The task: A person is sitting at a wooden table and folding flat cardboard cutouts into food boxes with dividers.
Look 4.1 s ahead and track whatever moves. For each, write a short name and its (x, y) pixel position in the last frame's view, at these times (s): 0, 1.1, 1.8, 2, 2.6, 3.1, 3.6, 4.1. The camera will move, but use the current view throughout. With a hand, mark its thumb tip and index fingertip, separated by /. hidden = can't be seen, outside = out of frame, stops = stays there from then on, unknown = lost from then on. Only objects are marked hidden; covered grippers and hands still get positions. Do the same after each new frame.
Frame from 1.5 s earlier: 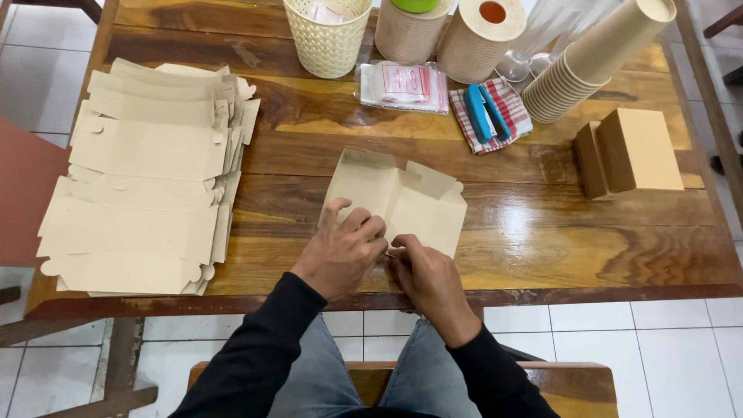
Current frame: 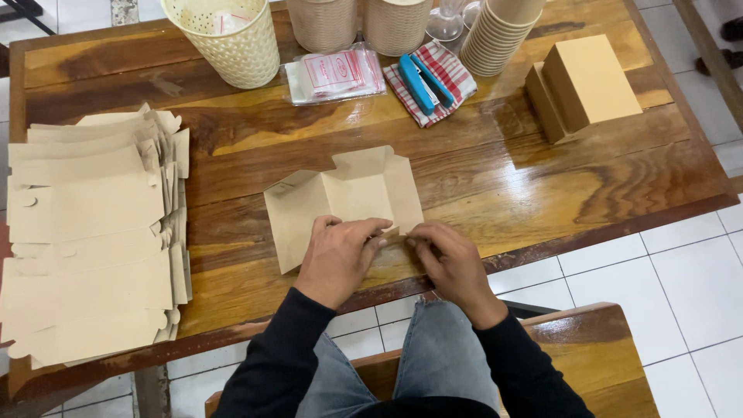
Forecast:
brown cardboard clamshell food box: (344, 212) (340, 211) (339, 211) (339, 211) (339, 210) (334, 213) (347, 205) (353, 190)
left hand: (383, 242)/(389, 227) (385, 240)/(394, 237) (390, 244)/(396, 240) (390, 244)/(396, 239) (373, 248)/(385, 237) (348, 254)/(380, 215) (355, 249)/(366, 250) (325, 233)/(341, 216)
right hand: (413, 241)/(407, 242) (403, 242)/(412, 222) (401, 244)/(410, 226) (403, 244)/(420, 223) (401, 247)/(403, 223) (392, 247)/(394, 244) (412, 253)/(399, 209) (428, 238)/(408, 208)

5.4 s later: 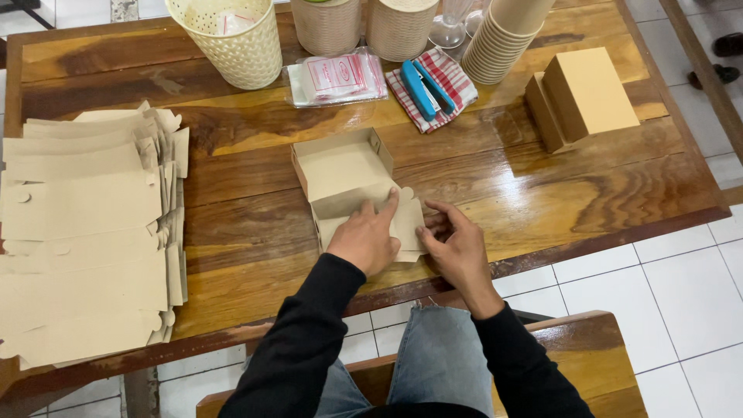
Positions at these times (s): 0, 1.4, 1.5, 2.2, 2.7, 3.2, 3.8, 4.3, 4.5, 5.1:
brown cardboard clamshell food box: (355, 196) (370, 192) (371, 191) (370, 191) (368, 188) stops
left hand: (391, 242)/(394, 193) (361, 238)/(374, 229) (360, 233)/(374, 222) (354, 234)/(371, 217) (354, 231)/(371, 220) (358, 233)/(374, 223) (361, 233)/(377, 221) (369, 236)/(382, 223) (368, 239)/(381, 224) (378, 246)/(388, 228)
right hand: (419, 231)/(426, 203) (386, 242)/(384, 236) (383, 238)/(382, 233) (377, 237)/(379, 235) (379, 235)/(382, 231) (378, 236)/(382, 237) (382, 238)/(382, 237) (382, 242)/(395, 246) (391, 238)/(412, 243) (387, 232)/(409, 241)

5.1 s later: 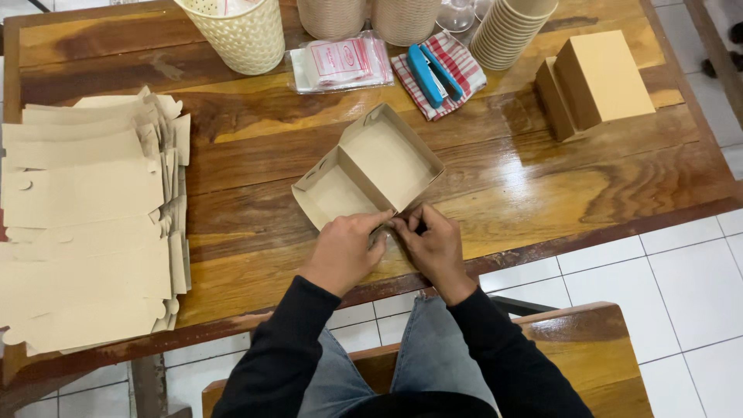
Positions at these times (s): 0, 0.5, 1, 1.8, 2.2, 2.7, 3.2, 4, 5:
brown cardboard clamshell food box: (367, 176) (371, 177) (374, 177) (353, 191) stops
left hand: (382, 235)/(392, 217) (378, 231)/(387, 217) (381, 240)/(377, 215) (374, 237)/(378, 211) (376, 232)/(372, 203) (371, 233)/(370, 197) (368, 229)/(359, 186) (373, 238)/(374, 216) (378, 256)/(375, 232)
right hand: (392, 222)/(414, 231) (396, 222)/(415, 230) (394, 223)/(411, 229) (376, 258)/(376, 251) (365, 278)/(370, 252) (362, 266)/(367, 246) (361, 268)/(361, 255) (369, 264)/(370, 254) (371, 259)/(381, 266)

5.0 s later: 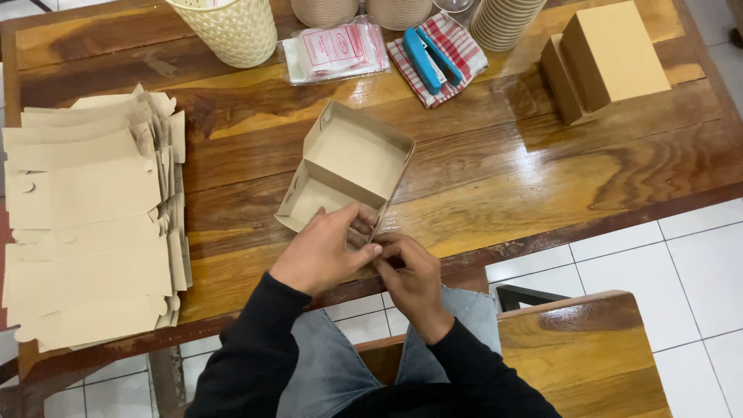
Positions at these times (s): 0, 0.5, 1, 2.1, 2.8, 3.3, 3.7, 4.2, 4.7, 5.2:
brown cardboard clamshell food box: (346, 181) (350, 178) (350, 174) (346, 163) (343, 167) stops
left hand: (375, 249)/(371, 224) (349, 247)/(358, 206) (354, 239)/(357, 213) (288, 231)/(293, 199) (311, 237)/(313, 234) (317, 240)/(310, 228) (308, 215)/(279, 194) (300, 224)/(275, 174) (301, 220)/(289, 185) (315, 194)/(288, 189)
right hand: (368, 252)/(378, 259) (375, 245)/(380, 231) (379, 222)/(362, 218) (390, 220)/(366, 195) (393, 226)/(383, 210) (392, 227)/(387, 204) (389, 213)/(402, 196) (380, 220)/(393, 204) (383, 207)/(392, 184) (378, 197)/(396, 176)

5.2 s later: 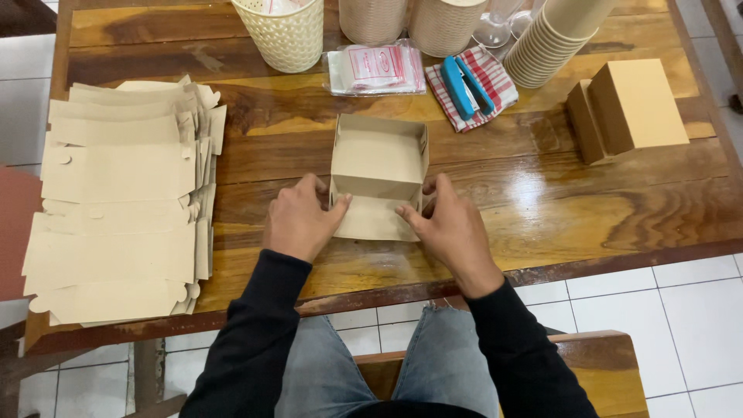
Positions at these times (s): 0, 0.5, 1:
brown cardboard clamshell food box: (377, 180) (373, 187) (373, 197)
left hand: (346, 201)/(320, 194) (338, 160)/(310, 154) (316, 173)/(295, 128)
right hand: (408, 212)/(427, 194) (421, 207)/(425, 192) (400, 190)/(438, 170)

